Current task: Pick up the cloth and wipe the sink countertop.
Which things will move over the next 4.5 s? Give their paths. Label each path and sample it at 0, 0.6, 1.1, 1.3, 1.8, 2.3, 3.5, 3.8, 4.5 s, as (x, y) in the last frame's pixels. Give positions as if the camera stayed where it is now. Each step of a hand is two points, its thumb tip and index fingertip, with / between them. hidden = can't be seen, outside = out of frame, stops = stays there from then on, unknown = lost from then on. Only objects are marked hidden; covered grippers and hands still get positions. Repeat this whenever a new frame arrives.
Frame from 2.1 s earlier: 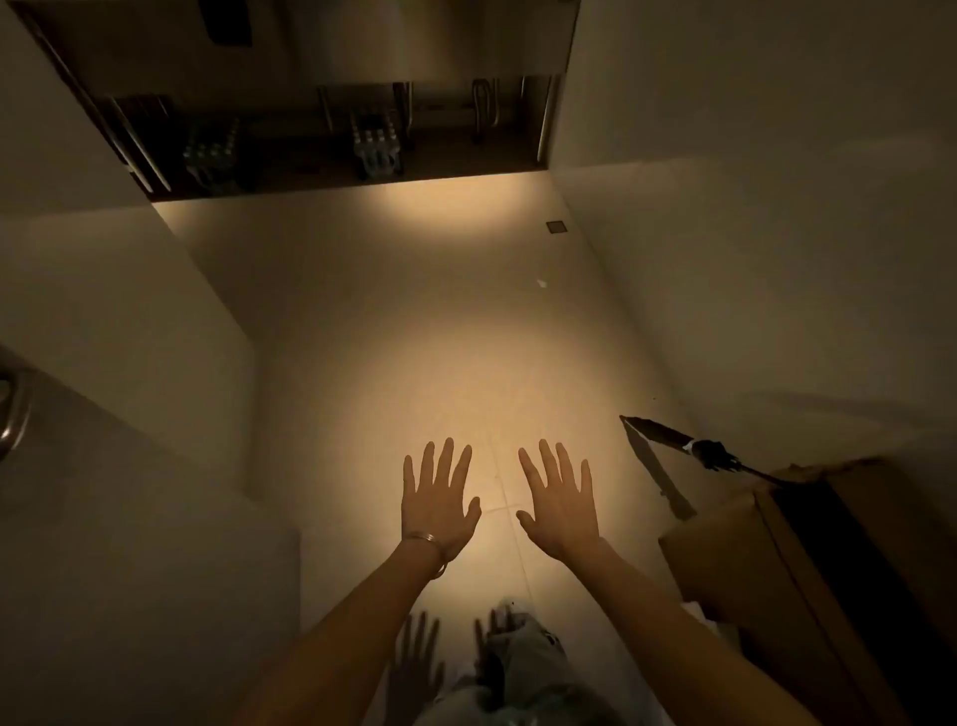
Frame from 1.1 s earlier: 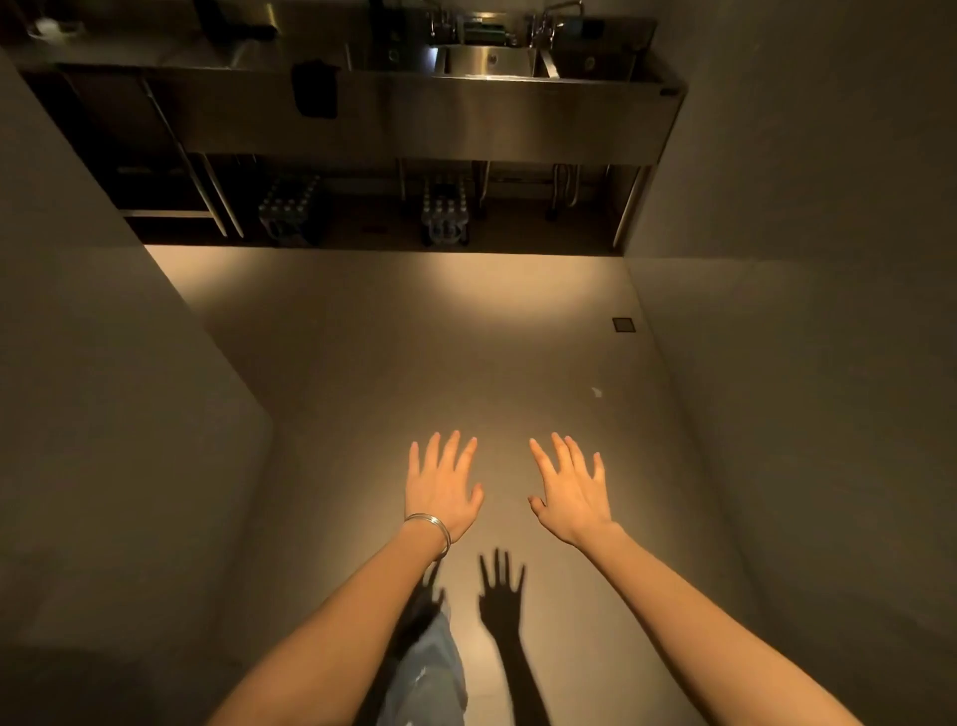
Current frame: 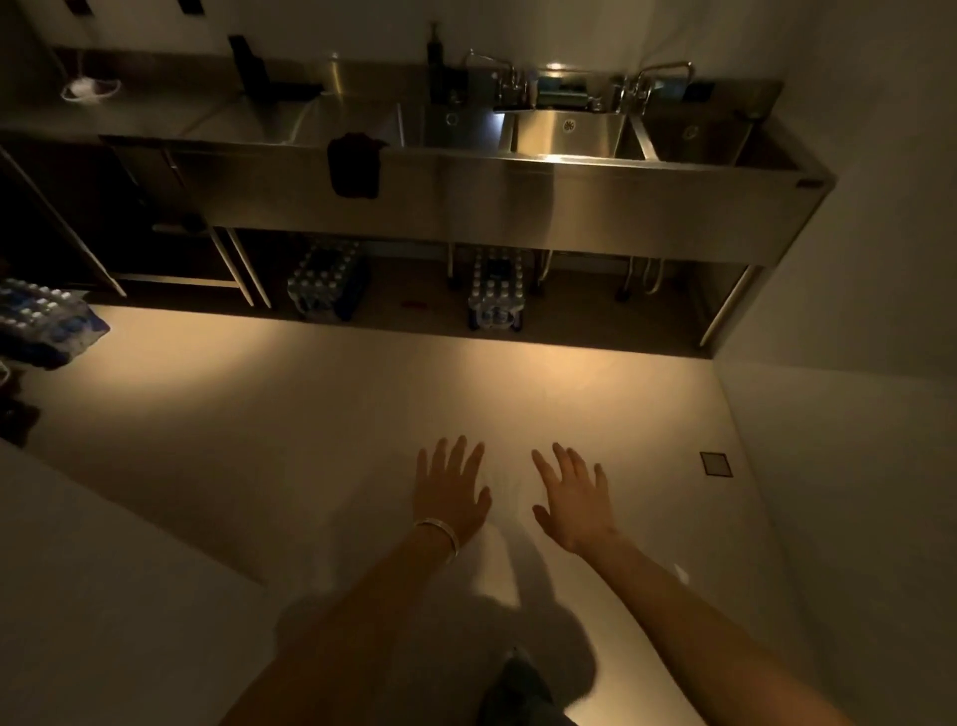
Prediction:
left hand: (486, 482)/(479, 436) (474, 340)/(466, 310) (443, 249)/(437, 225) (436, 246)/(429, 225) (419, 179)/(412, 162) (380, 162)/(374, 145) (333, 132)/(333, 123) (327, 121)/(330, 114) (314, 144)/(321, 135)
right hand: (531, 501)/(538, 446) (509, 355)/(513, 319) (469, 260)/(475, 233) (463, 253)/(467, 228) (442, 179)/(441, 156) (406, 164)/(405, 144) (355, 158)/(349, 149) (348, 130)/(343, 124) (327, 145)/(334, 139)

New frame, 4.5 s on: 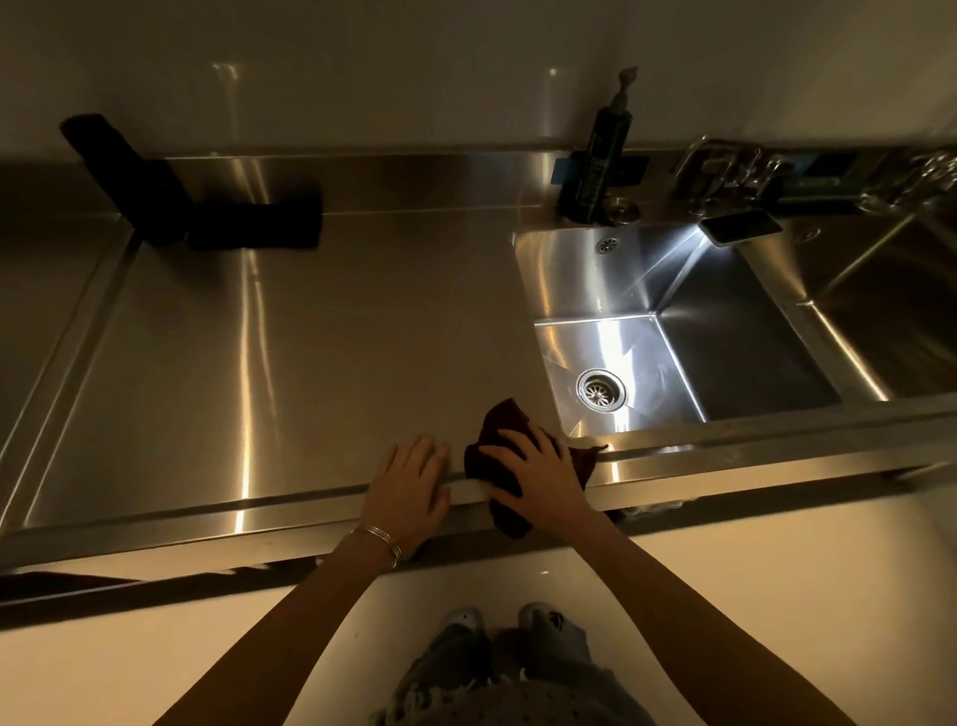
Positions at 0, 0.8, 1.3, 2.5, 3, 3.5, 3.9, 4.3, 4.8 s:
dark red cloth: (517, 461) (661, 459) (699, 453) (865, 434) (868, 426) (820, 360) (795, 350) (777, 315) (755, 283)
left hand: (449, 485)/(449, 439) (558, 489)/(562, 441) (635, 485)/(624, 422) (801, 454)/(788, 399) (816, 450)/(800, 400) (855, 444)/(815, 394) (863, 450)/(812, 402) (867, 449)/(819, 404) (861, 452)/(809, 402)
right hand: (489, 485)/(484, 445) (647, 467)/(644, 443) (687, 459)/(681, 432) (870, 443)/(867, 407) (858, 418)/(854, 389) (827, 357)/(809, 331) (810, 352)/(793, 335) (786, 316)/(773, 301) (761, 281)/(748, 268)

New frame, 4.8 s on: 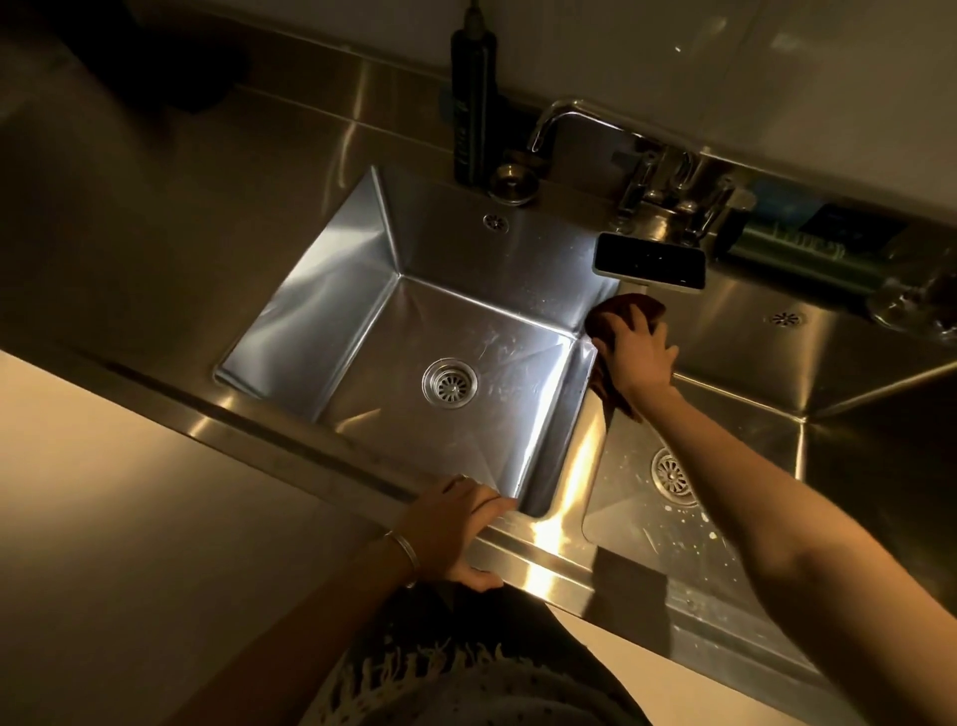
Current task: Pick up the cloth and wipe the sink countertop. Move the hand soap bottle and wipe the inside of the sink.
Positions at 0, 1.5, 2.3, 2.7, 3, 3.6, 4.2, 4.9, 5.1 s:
dark red cloth: (622, 341) (493, 505) (397, 480) (374, 460) (373, 452) (401, 269) (460, 208) (449, 181) (444, 172)
dark green pump soap bottle: (473, 99) (473, 99) (473, 99) (473, 99) (473, 99) (473, 99) (475, 90) (415, 40) (386, 48)
left hand: (499, 581)/(511, 495) (378, 519)/(408, 444) (288, 481)/(320, 406) (300, 474)/(332, 401) (295, 458)/(329, 393) (321, 255)/(344, 202) (450, 155)/(460, 118) (426, 93)/(415, 64) (399, 99)/(390, 69)
right hand: (601, 337)/(608, 316) (465, 540)/(461, 493) (379, 532)/(371, 483) (355, 504)/(352, 462) (348, 495)/(344, 456) (390, 261)/(401, 237) (456, 193)/(472, 179) (446, 175)/(457, 157) (435, 173)/(444, 147)

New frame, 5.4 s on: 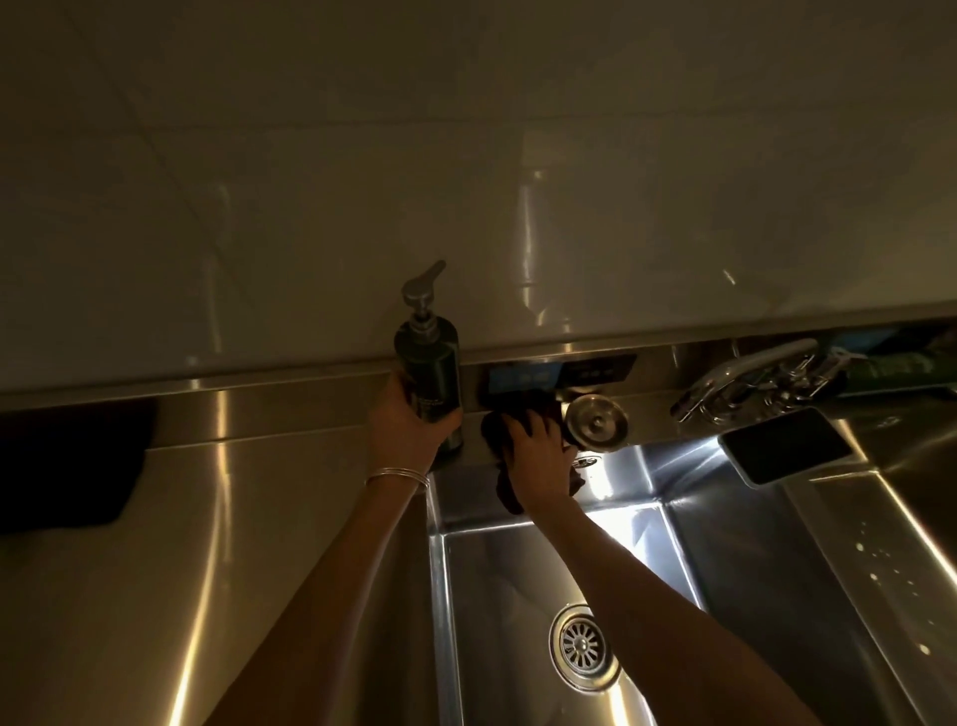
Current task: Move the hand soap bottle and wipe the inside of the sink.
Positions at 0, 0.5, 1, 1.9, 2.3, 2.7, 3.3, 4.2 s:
dark red cloth: (520, 440) (520, 475) (513, 474) (677, 490) (663, 451) (620, 432) (575, 454) (634, 579)
round metal sink stopper: (595, 422) (595, 422) (595, 422) (604, 426) (603, 426) (517, 501) (520, 476) (554, 425)
left hand: (461, 413)/(425, 379) (466, 420)/(432, 387) (416, 476)/(425, 446) (607, 414)/(611, 403) (613, 417)/(608, 405) (515, 509)/(522, 497) (517, 475)/(524, 463) (555, 422)/(559, 415)
right hand: (513, 443)/(508, 409) (521, 475)/(509, 440) (516, 475)/(504, 440) (684, 496)/(669, 453) (674, 436)/(670, 407) (609, 420)/(618, 395) (589, 471)/(568, 440) (642, 616)/(627, 565)

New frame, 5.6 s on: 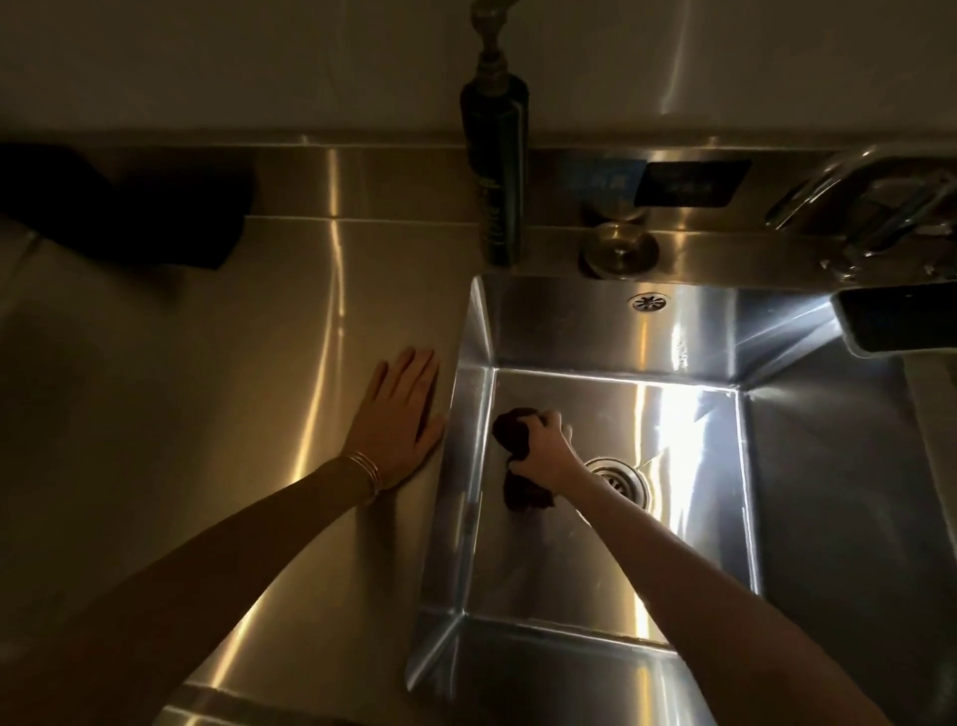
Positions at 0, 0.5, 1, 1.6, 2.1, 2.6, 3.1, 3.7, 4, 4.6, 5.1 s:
dark red cloth: (522, 455) (514, 451) (474, 362) (484, 416) (482, 454) (473, 508) (469, 571) (449, 647) (466, 613) (515, 650) (566, 658)
left hand: (444, 410)/(432, 360) (442, 409)/(442, 357) (442, 408)/(444, 357) (441, 410)/(442, 359) (439, 409)/(442, 358) (440, 413)/(440, 361) (433, 511)/(430, 454) (424, 503)/(428, 451) stops
right hand: (511, 460)/(523, 418) (513, 483)/(503, 433) (481, 384)/(487, 339) (489, 419)/(492, 394) (485, 464)/(489, 427) (471, 524)/(476, 480) (467, 598)/(455, 537) (472, 654)/(432, 642) (486, 627)/(442, 614) (548, 658)/(491, 643) (616, 683)/(545, 664)

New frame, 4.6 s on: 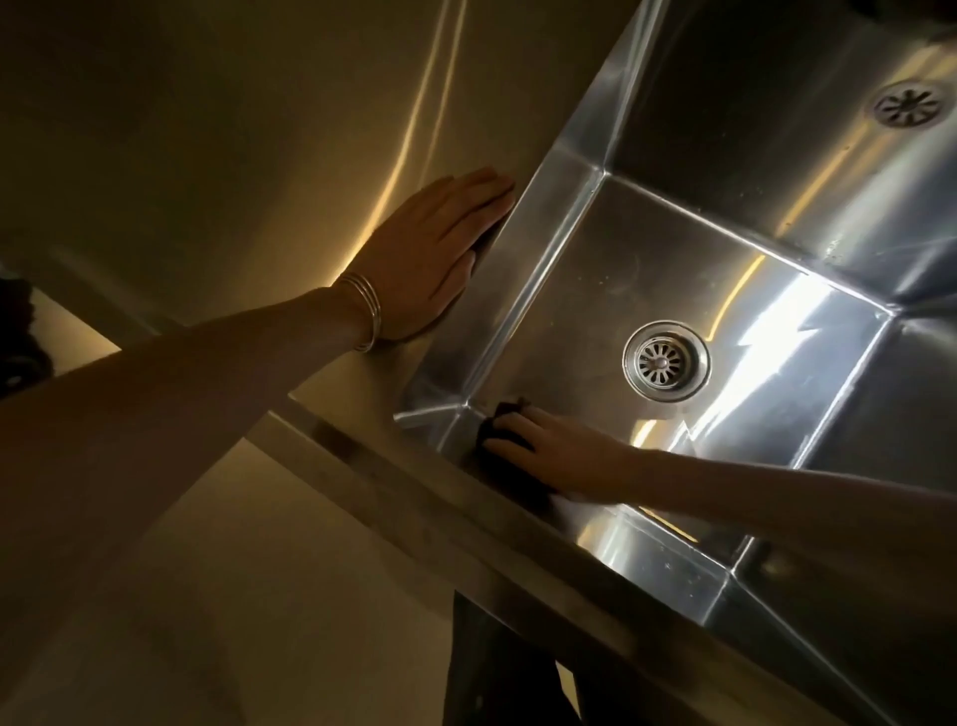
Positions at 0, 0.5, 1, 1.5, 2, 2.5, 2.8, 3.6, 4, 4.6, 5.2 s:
dark red cloth: (508, 446) (556, 474) (636, 529) (697, 574) (781, 625) (842, 679) (744, 569) (680, 516) (712, 527) (689, 508) (707, 521)
left hand: (472, 245)/(503, 190) (471, 248)/(501, 192) (535, 479)/(523, 417) (529, 483)/(516, 462) (532, 485)/(515, 472) (529, 484)/(513, 476) (529, 481)/(514, 477) (541, 487)/(531, 460) (640, 498)/(700, 488) (663, 508)/(709, 538) (702, 519)/(743, 536)
right hand: (537, 467)/(487, 430) (593, 515)/(533, 470) (664, 569)/(606, 520) (729, 614)/(668, 562) (807, 653)/(756, 615) (858, 686)/(791, 630) (730, 547)/(687, 531) (701, 555)/(659, 512) outside/(807, 687) outside/(803, 664) outside/(808, 651)

